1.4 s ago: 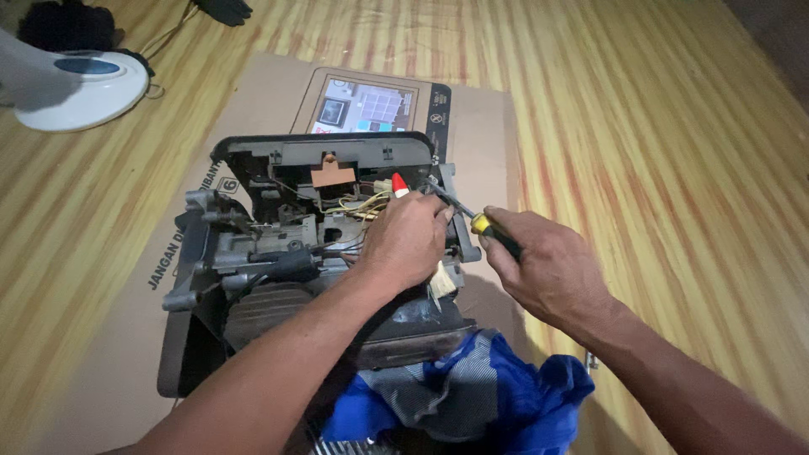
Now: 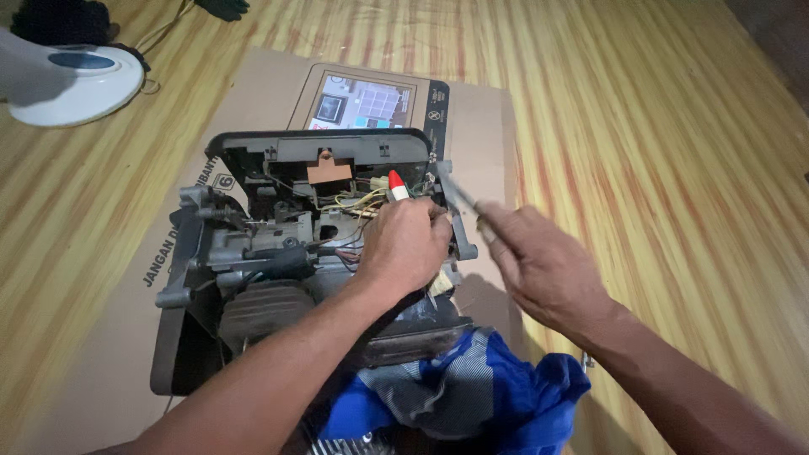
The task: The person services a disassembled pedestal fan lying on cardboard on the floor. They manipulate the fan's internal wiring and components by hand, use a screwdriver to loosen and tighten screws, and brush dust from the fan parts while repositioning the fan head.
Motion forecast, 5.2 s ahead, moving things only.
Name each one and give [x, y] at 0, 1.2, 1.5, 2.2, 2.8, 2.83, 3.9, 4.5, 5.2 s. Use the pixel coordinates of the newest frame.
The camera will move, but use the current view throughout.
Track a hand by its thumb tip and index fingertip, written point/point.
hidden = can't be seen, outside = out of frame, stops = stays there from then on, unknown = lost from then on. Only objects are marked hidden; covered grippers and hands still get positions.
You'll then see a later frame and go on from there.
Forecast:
green and yellow screwdriver: [483, 217] [478, 214] [479, 216] [510, 211] [467, 218] [467, 218] [516, 227] [485, 220] [473, 227]
thin brown and black wires: [339, 249] [340, 249] [338, 250] [427, 213] [412, 210] [412, 209] [345, 252] stops
left hand: [444, 218]/[441, 221] [448, 219]/[442, 220] [447, 220]/[441, 219] [416, 214]/[425, 205] [404, 217]/[410, 205] [404, 216]/[410, 204] [445, 236]/[449, 228] stops
right hand: [487, 240]/[480, 215] [477, 234]/[468, 211] [481, 233]/[471, 209] [477, 223]/[474, 210] [420, 219]/[414, 209] [420, 219]/[415, 209] [492, 223]/[493, 198] [484, 246]/[472, 206] [481, 241]/[463, 207]

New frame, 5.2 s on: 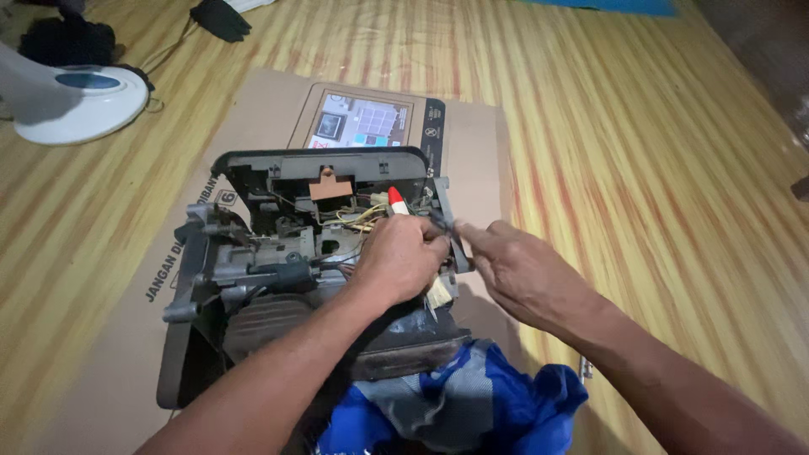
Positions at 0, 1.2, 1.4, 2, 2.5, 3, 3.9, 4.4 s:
right hand: [479, 254]/[460, 221] [476, 260]/[464, 227] [477, 252]/[468, 223] [475, 251]/[467, 223] [485, 264]/[478, 226] [476, 256]/[468, 226] stops

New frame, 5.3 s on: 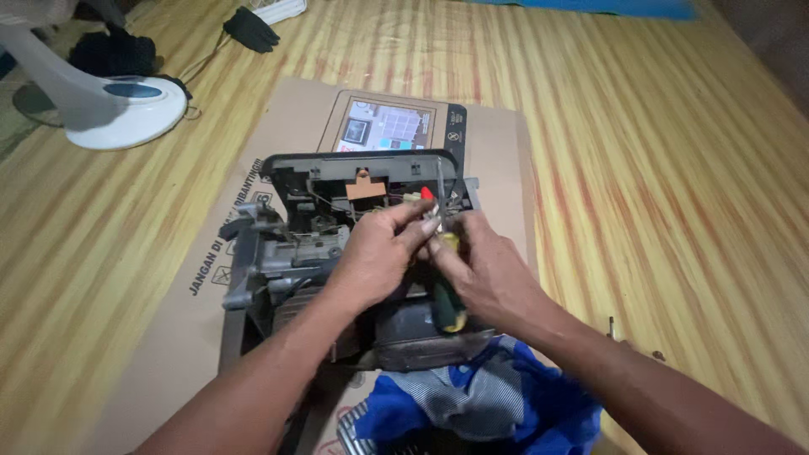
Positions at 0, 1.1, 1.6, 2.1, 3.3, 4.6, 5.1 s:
green and yellow screwdriver: [445, 246] [415, 270] [404, 279] stops
black ignition coil with cable: hidden hidden hidden [347, 260] [369, 211] stops
thin brown and black wires: [426, 240] [403, 245] [397, 243] [400, 246] [418, 234] stops
left hand: [429, 228]/[437, 214] [393, 224]/[394, 223] [383, 204]/[380, 214] [351, 280]/[349, 245] [368, 215]/[378, 188] [370, 212]/[375, 194] [370, 207]/[374, 193]
right hand: [435, 242]/[450, 235] [424, 240]/[429, 231] [393, 215]/[390, 210] [402, 236]/[400, 237] [413, 205]/[403, 209] [405, 200]/[407, 211] [405, 198]/[411, 221]

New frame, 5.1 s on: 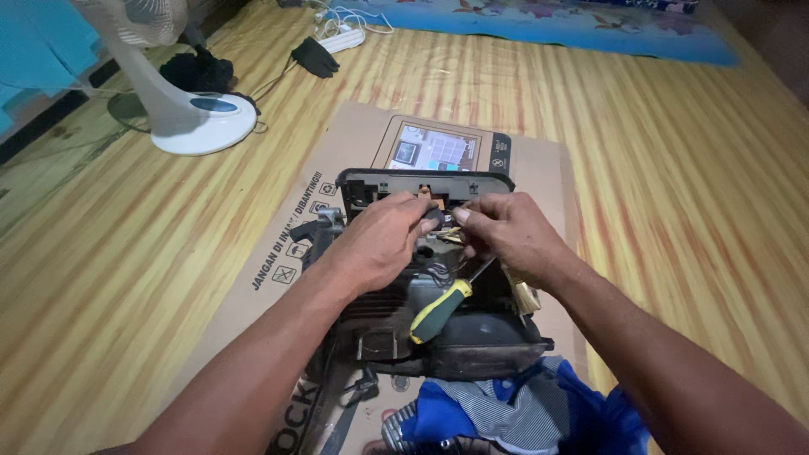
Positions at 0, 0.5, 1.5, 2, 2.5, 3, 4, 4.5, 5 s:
left hand: [429, 219]/[432, 207] [430, 220]/[434, 203] [429, 220]/[432, 204] [429, 217]/[433, 202] [428, 229]/[419, 217] [431, 227]/[437, 201] [434, 235]/[439, 204] [434, 235]/[434, 207] [438, 241]/[440, 206]
right hand: [459, 214]/[463, 236] [459, 217]/[460, 237] [470, 209]/[462, 210] [465, 218]/[465, 214] [467, 224]/[467, 217] [470, 227]/[470, 222] [470, 222]/[471, 215] [471, 236]/[465, 220] [475, 233]/[470, 220]

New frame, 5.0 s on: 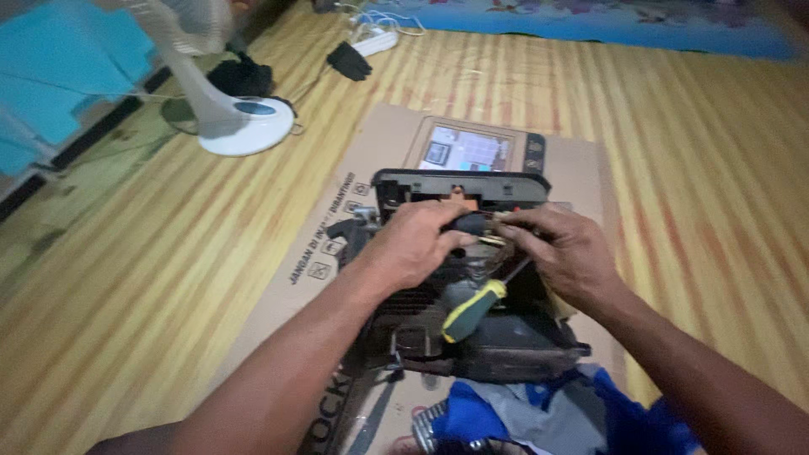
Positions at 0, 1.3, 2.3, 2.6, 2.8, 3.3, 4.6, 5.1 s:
green and yellow screwdriver: [494, 289] [494, 289] [494, 289] [494, 289] [494, 289] [494, 289] [486, 291] [465, 297]
black ignition coil with cable: [468, 224] [470, 232] [460, 270] [465, 270] [468, 270] [466, 268] [460, 274] [458, 278]
thin brown and black wires: [502, 253] [501, 257] [485, 244] [481, 250] [485, 246] [489, 262] [509, 276] [509, 276]
left hand: [471, 241]/[473, 206] [464, 242]/[468, 225] [463, 251]/[466, 240] [469, 244]/[475, 230] [471, 243]/[476, 223] [470, 237]/[470, 222] [460, 270]/[460, 259] [467, 251]/[468, 241]
right hand: [508, 235]/[504, 221] [478, 240]/[491, 237] [472, 263]/[472, 254] [476, 246]/[472, 236] [478, 235]/[475, 234] [473, 239]/[471, 229] [459, 344]/[446, 310] [470, 322]/[453, 284]

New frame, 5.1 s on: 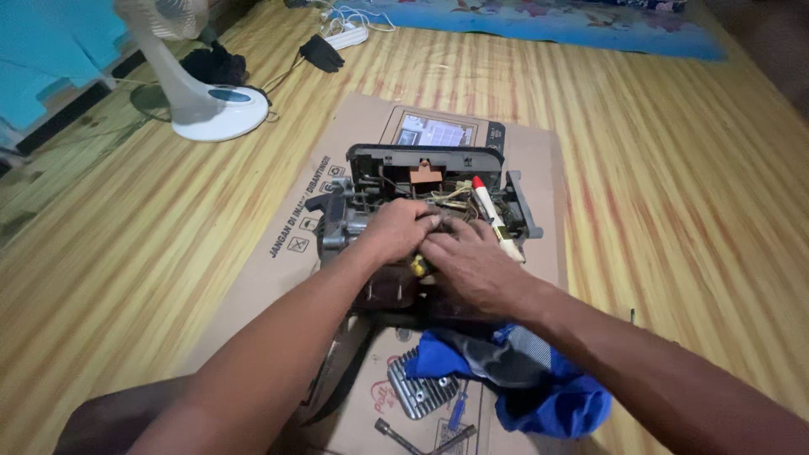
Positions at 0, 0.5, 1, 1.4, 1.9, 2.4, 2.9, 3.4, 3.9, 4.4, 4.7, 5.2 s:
green and yellow screwdriver: [432, 257] [482, 201] [463, 204] [441, 214] [425, 225] [430, 230] [442, 232] [478, 257] [465, 250] [401, 201] [378, 214] [368, 221]
paintbrush with red-tipped white handle: [496, 219] [496, 219] [496, 219] [496, 219] [491, 226] [486, 175] [474, 206] [506, 229] [501, 225] [473, 183] [464, 191] [449, 194]
left hand: [435, 223]/[435, 215] [432, 227]/[427, 218] [461, 204]/[454, 214] [457, 208]/[444, 215] [440, 213]/[422, 228] [445, 218]/[431, 239] [455, 217]/[440, 221] [471, 247]/[464, 250] [482, 252]/[483, 246] [422, 210]/[405, 205] [396, 223]/[380, 224] [382, 225]/[379, 233]
right hand: [437, 281]/[422, 248] [501, 145]/[501, 153] [480, 163]/[476, 175] [475, 182]/[479, 194] [482, 230]/[494, 230] [474, 164]/[483, 181] [446, 184]/[448, 206] [477, 208]/[500, 226] [467, 202]/[488, 230] [482, 146]/[470, 178] [453, 179]/[465, 188] [433, 188]/[446, 193]

